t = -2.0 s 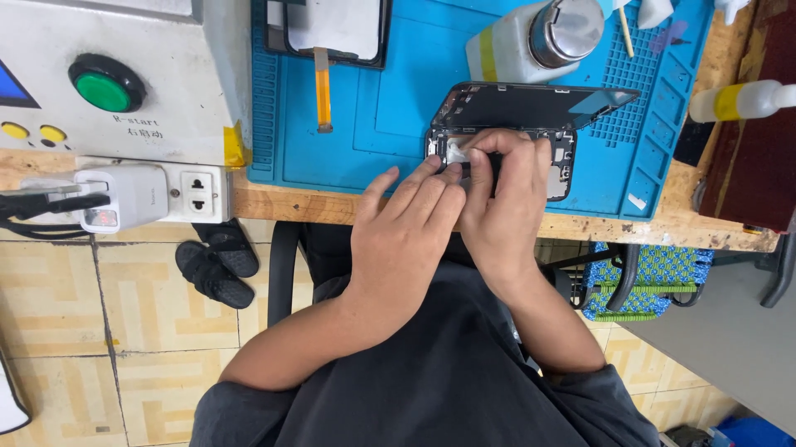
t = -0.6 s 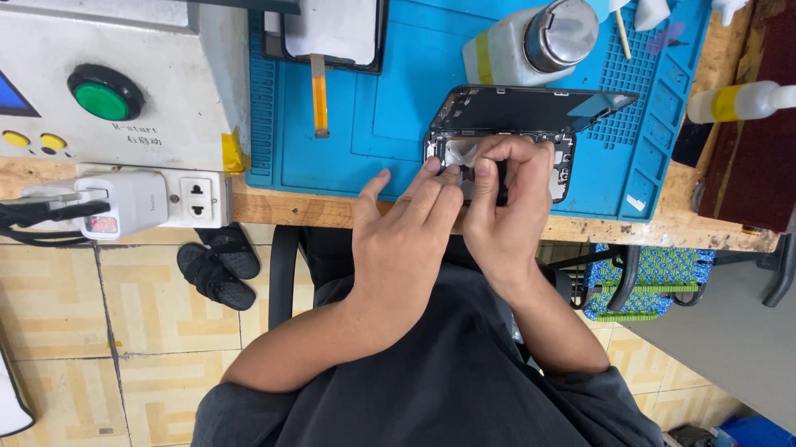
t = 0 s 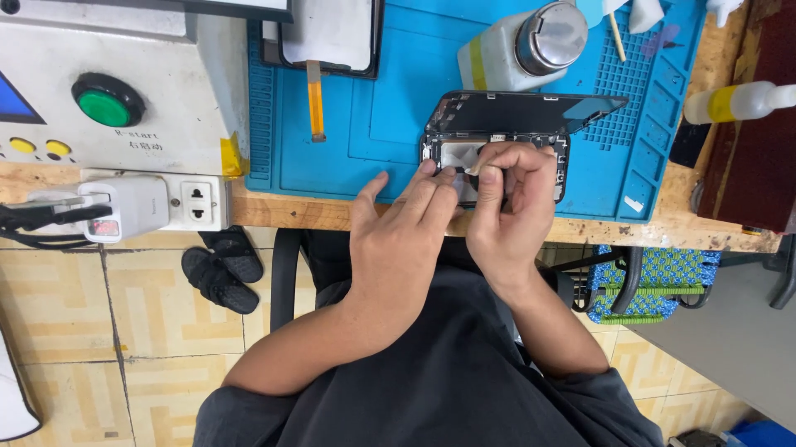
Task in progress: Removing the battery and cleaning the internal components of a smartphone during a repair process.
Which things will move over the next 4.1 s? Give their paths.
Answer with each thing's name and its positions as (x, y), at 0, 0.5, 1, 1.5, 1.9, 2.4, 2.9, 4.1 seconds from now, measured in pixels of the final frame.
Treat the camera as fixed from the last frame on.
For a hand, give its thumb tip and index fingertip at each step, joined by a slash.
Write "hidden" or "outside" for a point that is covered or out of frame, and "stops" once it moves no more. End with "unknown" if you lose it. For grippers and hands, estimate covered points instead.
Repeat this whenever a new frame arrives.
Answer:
white battery adhesive strip: (473, 168) (473, 161) (475, 158) (487, 165) (501, 169) (555, 228) (469, 344) (584, 356)
left hand: (457, 208)/(445, 199) (459, 210)/(447, 202) (441, 183)/(442, 203) (452, 193)/(448, 191) (455, 194)/(448, 196) (463, 197)/(451, 191) (492, 210)/(489, 211) (586, 362)/(582, 348)
right hand: (490, 162)/(491, 172) (494, 155)/(488, 161) (493, 156)/(498, 156) (509, 161)/(517, 164) (521, 165)/(532, 165) (574, 223)/(578, 226) (468, 332)/(459, 334) (585, 358)/(589, 344)

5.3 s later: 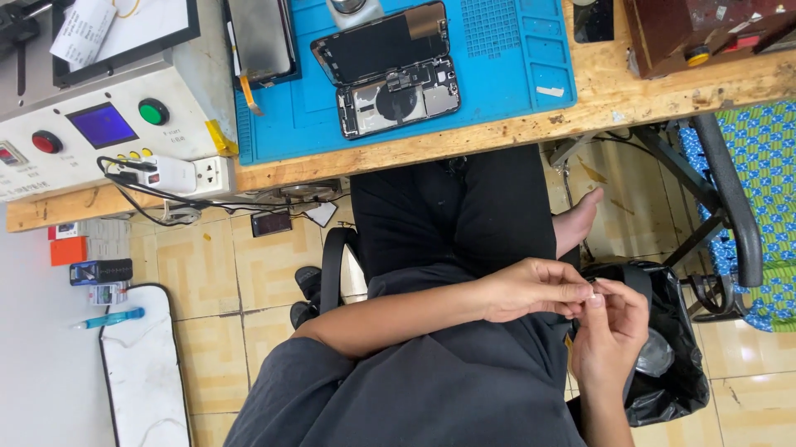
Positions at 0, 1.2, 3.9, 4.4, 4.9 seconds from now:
left hand: (583, 295)/(590, 295) (356, 163)/(368, 148) unknown
right hand: (596, 294)/(606, 284) (611, 285)/(623, 310) (474, 232)/(469, 227) (457, 243)/(449, 236) (238, 312)/(245, 324)

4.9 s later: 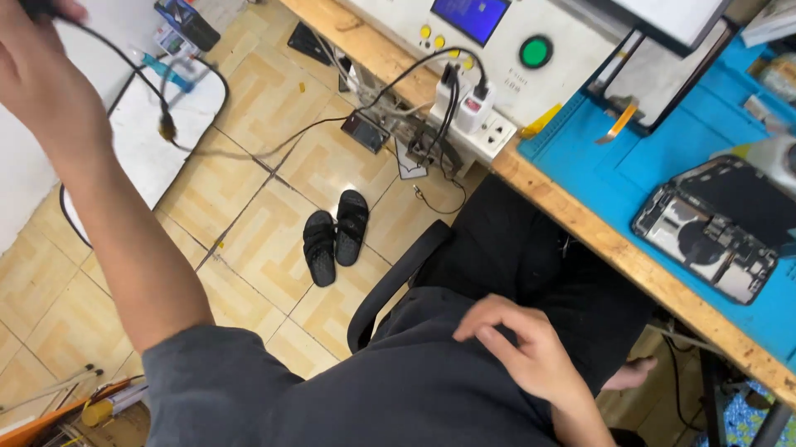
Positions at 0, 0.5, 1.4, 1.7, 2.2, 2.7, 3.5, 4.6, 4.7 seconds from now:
black corded rotary tool with thin metal rod: hidden (521, 290) (747, 319) (752, 293) (757, 286) (761, 285) (753, 292) stops
right hand: (476, 329)/(461, 337) (503, 290)/(508, 271) (719, 313)/(742, 267) (722, 292)/(740, 238) (724, 283)/(741, 232) (730, 282)/(744, 232) (721, 290)/(735, 237) stops

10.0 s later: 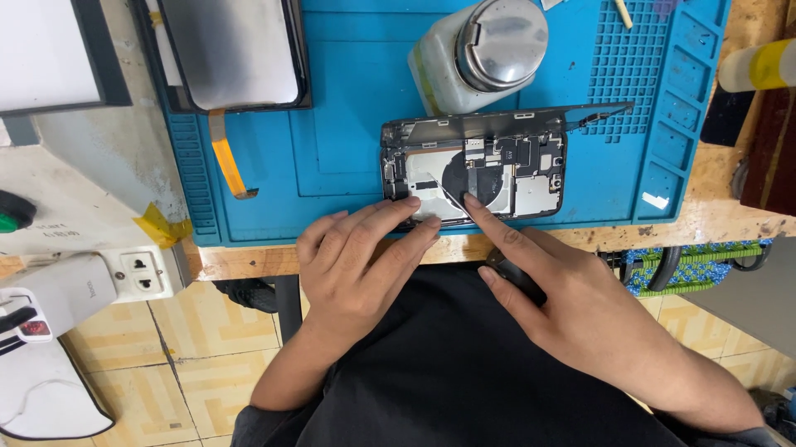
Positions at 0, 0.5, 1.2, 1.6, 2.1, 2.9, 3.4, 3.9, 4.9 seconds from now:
black corded rotary tool with thin metal rod: (512, 272) (513, 275) (509, 274) (502, 273) (497, 273) (493, 269) (491, 268) (497, 270) (544, 362)
left hand: (432, 221)/(436, 223) (435, 227)/(436, 222) (434, 229)/(436, 223) (432, 230)/(435, 225) (431, 230)/(434, 227) (430, 230)/(433, 227) (430, 228)/(434, 225) (432, 232)/(435, 227) (464, 367)/(459, 359)
right hand: (485, 283)/(469, 195) (485, 285)/(467, 199) (480, 284)/(464, 198) (472, 282)/(458, 196) (468, 281)/(453, 194) (464, 276)/(452, 189) (462, 274)/(450, 188) (466, 278)/(454, 188) (530, 388)/(468, 335)

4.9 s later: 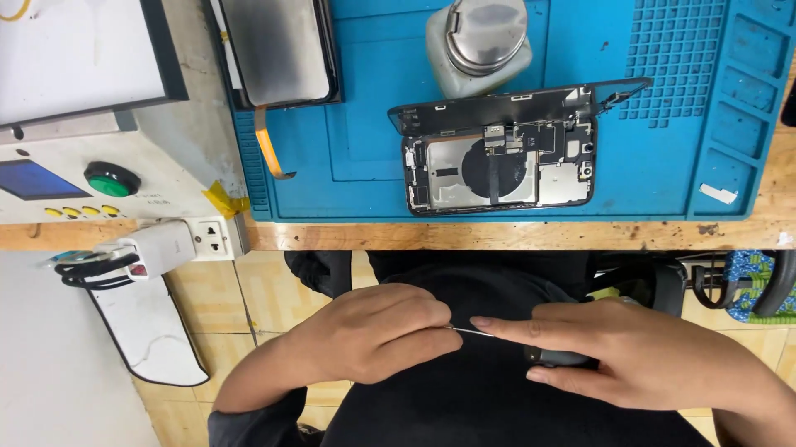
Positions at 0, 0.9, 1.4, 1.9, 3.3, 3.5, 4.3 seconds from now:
black corded rotary tool with thin metal rod: (553, 355) (512, 238) (513, 239) (514, 239) (525, 245) (567, 314) (555, 358)
left hand: (450, 338)/(447, 331) (436, 215)/(406, 188) (436, 212)/(390, 159) (436, 211)/(392, 159) (435, 212)/(399, 171) (456, 282)/(444, 265) (457, 335)/(447, 331)
right hand: (537, 380)/(475, 318) (487, 248)/(464, 160) (489, 250)/(466, 161) (490, 249)/(466, 160) (497, 260)/(476, 164) (540, 334)/(486, 251) (531, 381)/(473, 321)

